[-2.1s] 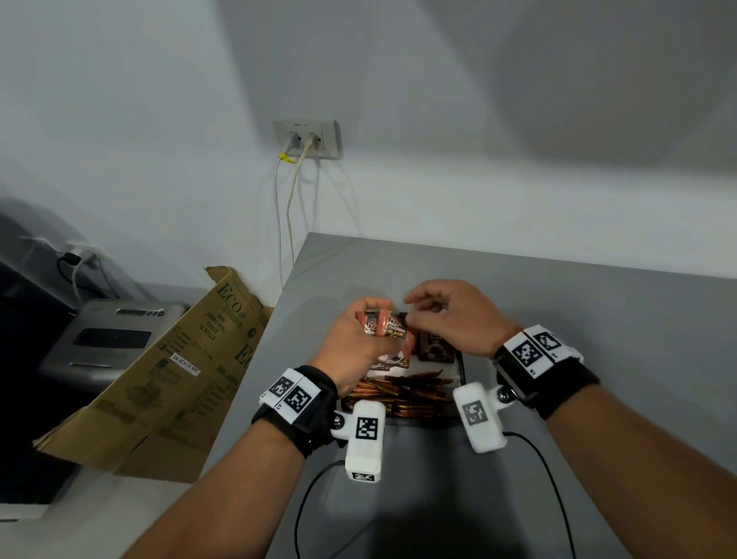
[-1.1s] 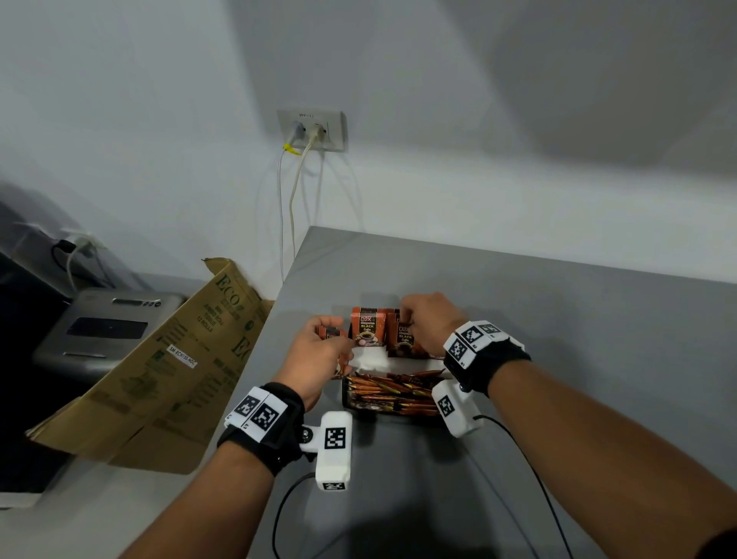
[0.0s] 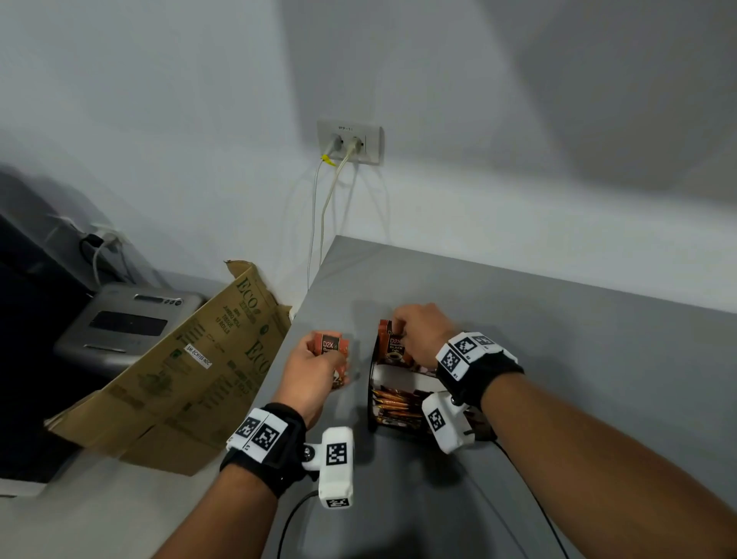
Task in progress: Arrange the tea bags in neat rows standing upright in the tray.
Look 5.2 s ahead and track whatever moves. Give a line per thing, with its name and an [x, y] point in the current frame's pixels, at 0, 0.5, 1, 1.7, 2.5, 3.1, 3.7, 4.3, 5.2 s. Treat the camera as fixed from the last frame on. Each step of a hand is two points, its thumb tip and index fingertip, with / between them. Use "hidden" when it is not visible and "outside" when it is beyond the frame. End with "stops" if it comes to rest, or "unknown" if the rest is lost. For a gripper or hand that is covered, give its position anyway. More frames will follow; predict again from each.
bunch of orange tea bags: [333, 352] [373, 332] [336, 350] [383, 325] [370, 346] hidden hidden hidden hidden
orange and black tea bag: hidden hidden hidden hidden hidden [480, 352] [469, 364] [474, 353] [474, 353]
left hand: [342, 361]/[343, 340] [397, 353]/[384, 320] [347, 358]/[350, 336] [404, 344]/[390, 309] [386, 368]/[384, 339] [407, 348]/[406, 331] [392, 364]/[389, 355] [386, 377]/[403, 362] [414, 392]/[414, 382]
right hand: [415, 333]/[396, 335] [394, 328]/[384, 319] [412, 339]/[400, 341] [414, 324]/[404, 318] [458, 350]/[450, 347] [495, 342]/[487, 337] [479, 355]/[475, 351] [436, 371]/[425, 376] [441, 398]/[439, 381]

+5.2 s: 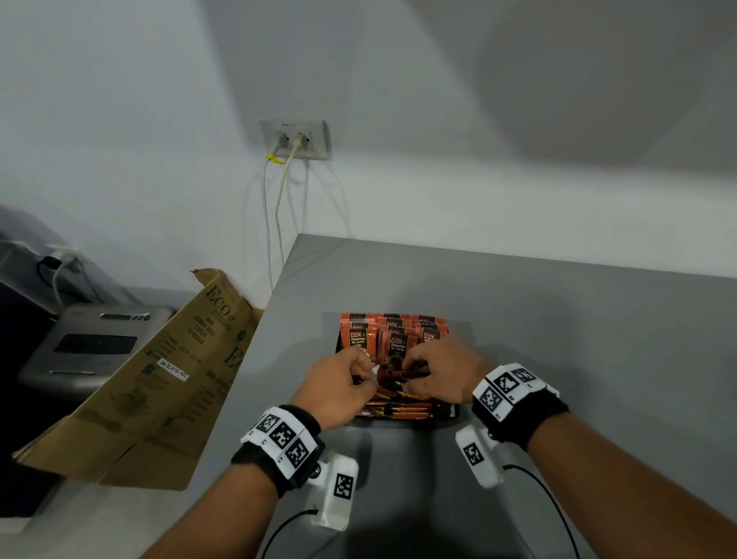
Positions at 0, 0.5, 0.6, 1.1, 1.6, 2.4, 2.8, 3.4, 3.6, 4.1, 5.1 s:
bunch of orange tea bags: [391, 376] [399, 379] [401, 376] [420, 354] [377, 335] [384, 342] [372, 345] [362, 336] [359, 322] [365, 345] [388, 331]
orange and black tea bag: hidden hidden hidden hidden hidden hidden [417, 317] [405, 335] [400, 340] [411, 317] hidden
left hand: [375, 381]/[375, 371] [375, 381]/[374, 370] [374, 380]/[373, 368] [387, 373]/[377, 355] [393, 329]/[404, 313] [391, 337]/[394, 306] [380, 337]/[388, 302] [375, 324]/[376, 305] [377, 328]/[365, 300] [382, 348]/[375, 327] [371, 343]/[360, 316]
right hand: [403, 383]/[402, 367] [402, 378]/[400, 367] [402, 373]/[399, 361] [424, 355]/[418, 343] [387, 336]/[399, 299] [381, 344]/[384, 300] [416, 310]/[421, 295] [401, 331]/[410, 296] [396, 337]/[395, 324] [407, 308]/[405, 299] [405, 308]/[400, 295]

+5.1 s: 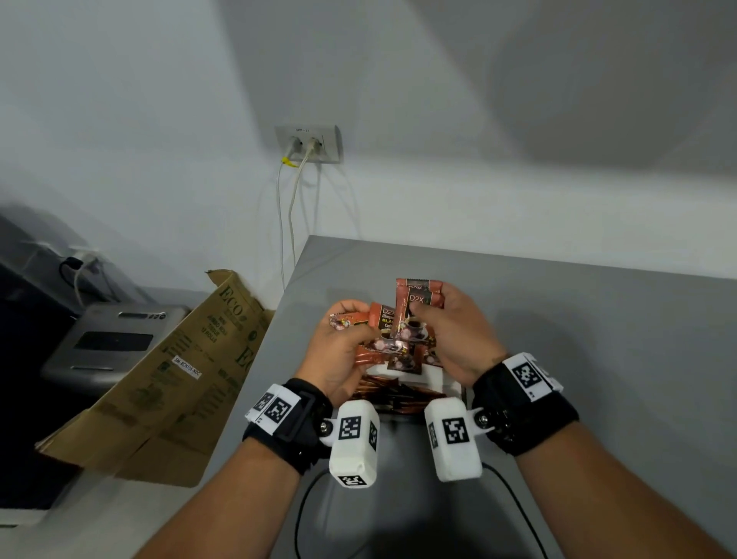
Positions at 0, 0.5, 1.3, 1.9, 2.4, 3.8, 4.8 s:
bunch of orange tea bags: [397, 326] [396, 322] [395, 326] [404, 319] [430, 324] [382, 345] [335, 339]
left hand: [380, 338]/[370, 311] [369, 324]/[365, 300] [378, 335]/[386, 314] [389, 345]/[379, 313] [356, 334]/[371, 314] [398, 345]/[410, 325] [356, 337]/[357, 320]
right hand: [413, 303]/[409, 292] [426, 305]/[415, 298] [412, 298]/[412, 290] [412, 305]/[409, 295] [440, 325]/[423, 308] [371, 384]/[362, 303] [455, 339]/[451, 336]

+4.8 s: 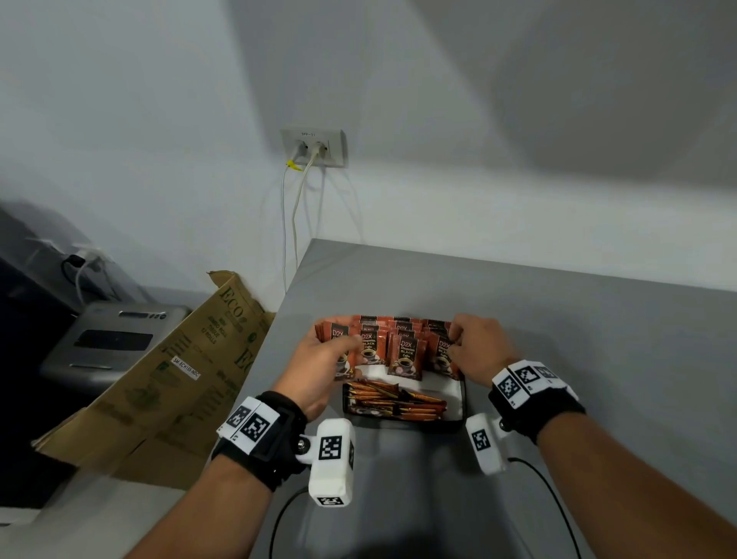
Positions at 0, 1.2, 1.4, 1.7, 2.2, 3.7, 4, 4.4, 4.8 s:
bunch of orange tea bags: [336, 343] [369, 332] [326, 338] [311, 346] [316, 352] [347, 337] [326, 342] [323, 354] [321, 359]
orange and black tea bag: hidden hidden [386, 334] [364, 348] [361, 347] hidden [365, 353] stops
left hand: [357, 341]/[358, 324] [398, 351]/[388, 322] [349, 332]/[342, 320] [332, 343]/[326, 328] [328, 365]/[332, 340] [368, 357]/[362, 327] [349, 345]/[345, 328] [342, 357]/[341, 340] [341, 361]/[339, 344]
right hand: [456, 345]/[452, 342] [397, 330]/[388, 322] [401, 322]/[392, 320] [384, 336]/[366, 342] [378, 333]/[361, 331] [368, 338]/[361, 331] [427, 343]/[422, 334] [422, 347]/[415, 344] [419, 343]/[416, 341]

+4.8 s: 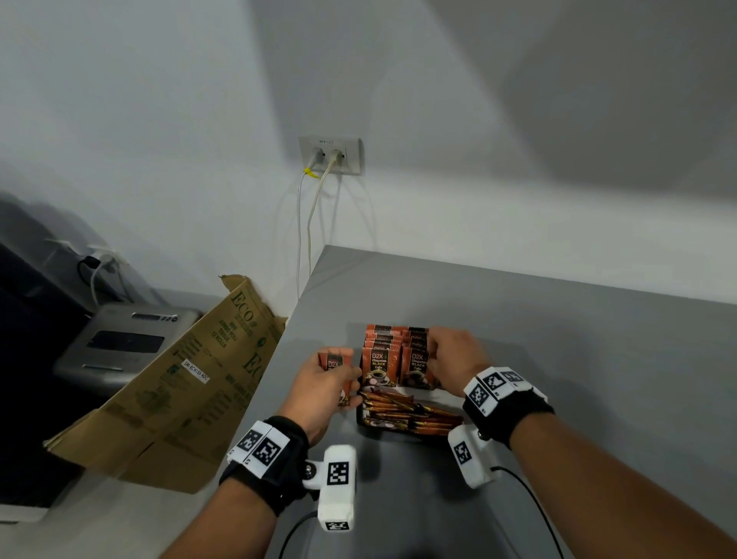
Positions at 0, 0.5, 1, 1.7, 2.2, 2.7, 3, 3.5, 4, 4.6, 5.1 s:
bunch of orange tea bags: [336, 369] [375, 358] [364, 356] [408, 365] hidden hidden hidden hidden hidden hidden hidden
bunch of orange tea bags with yellow labels: hidden hidden hidden hidden hidden hidden [381, 394] [381, 390] [382, 391] [396, 361] [399, 335]
left hand: [356, 371]/[355, 355] [392, 373]/[389, 343] [373, 379]/[383, 353] [414, 391]/[410, 359] [359, 373]/[364, 361] [372, 400]/[359, 372] [371, 402]/[359, 373] [380, 397]/[369, 378] [380, 403]/[367, 383] [385, 395]/[364, 374] [414, 354]/[391, 330]
right hand: [436, 355]/[433, 354] [410, 346]/[410, 337] [472, 367]/[463, 364] [419, 371]/[414, 352] [463, 375]/[454, 370] [403, 381]/[405, 367] [388, 396]/[387, 384] [388, 388]/[390, 390] [394, 389]/[397, 391] [411, 363]/[408, 364] [415, 343]/[394, 338]

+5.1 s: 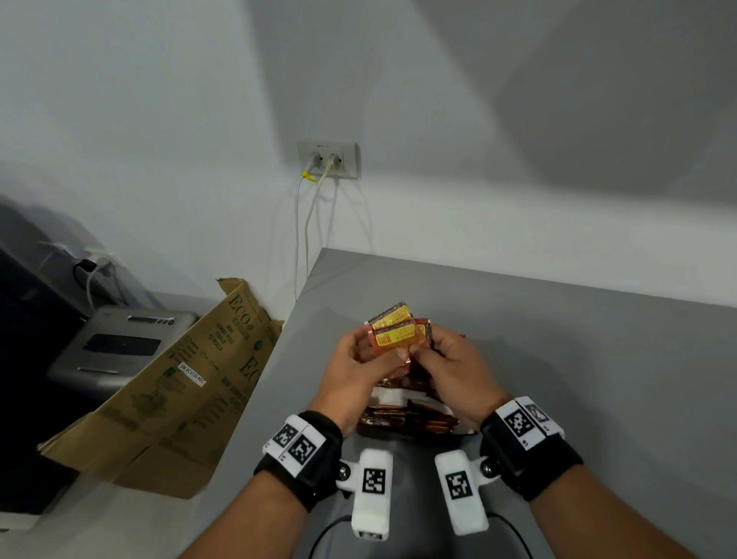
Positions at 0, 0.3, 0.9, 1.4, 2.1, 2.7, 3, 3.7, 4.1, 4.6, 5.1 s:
bunch of orange tea bags with yellow labels: [395, 334] [384, 351] [389, 354] [380, 351] [395, 358] [395, 349] [400, 349] [381, 348] [394, 353] stops
left hand: [409, 352]/[387, 329] [399, 346]/[411, 329] [399, 352]/[399, 322] [390, 350]/[402, 327] [398, 351]/[397, 337] [384, 357]/[371, 319] [376, 347]/[384, 324] [385, 336]/[379, 318] [390, 355]/[388, 331] [366, 320]/[396, 340] [379, 367]/[377, 336]
right hand: [410, 342]/[390, 336] [401, 347]/[405, 349] [393, 350]/[397, 306] [425, 368]/[411, 358] [410, 355]/[405, 342] [424, 356]/[417, 327] [432, 334]/[425, 324] [407, 365]/[394, 357] [415, 345]/[408, 335] [410, 346]/[393, 337] [423, 349]/[407, 341]

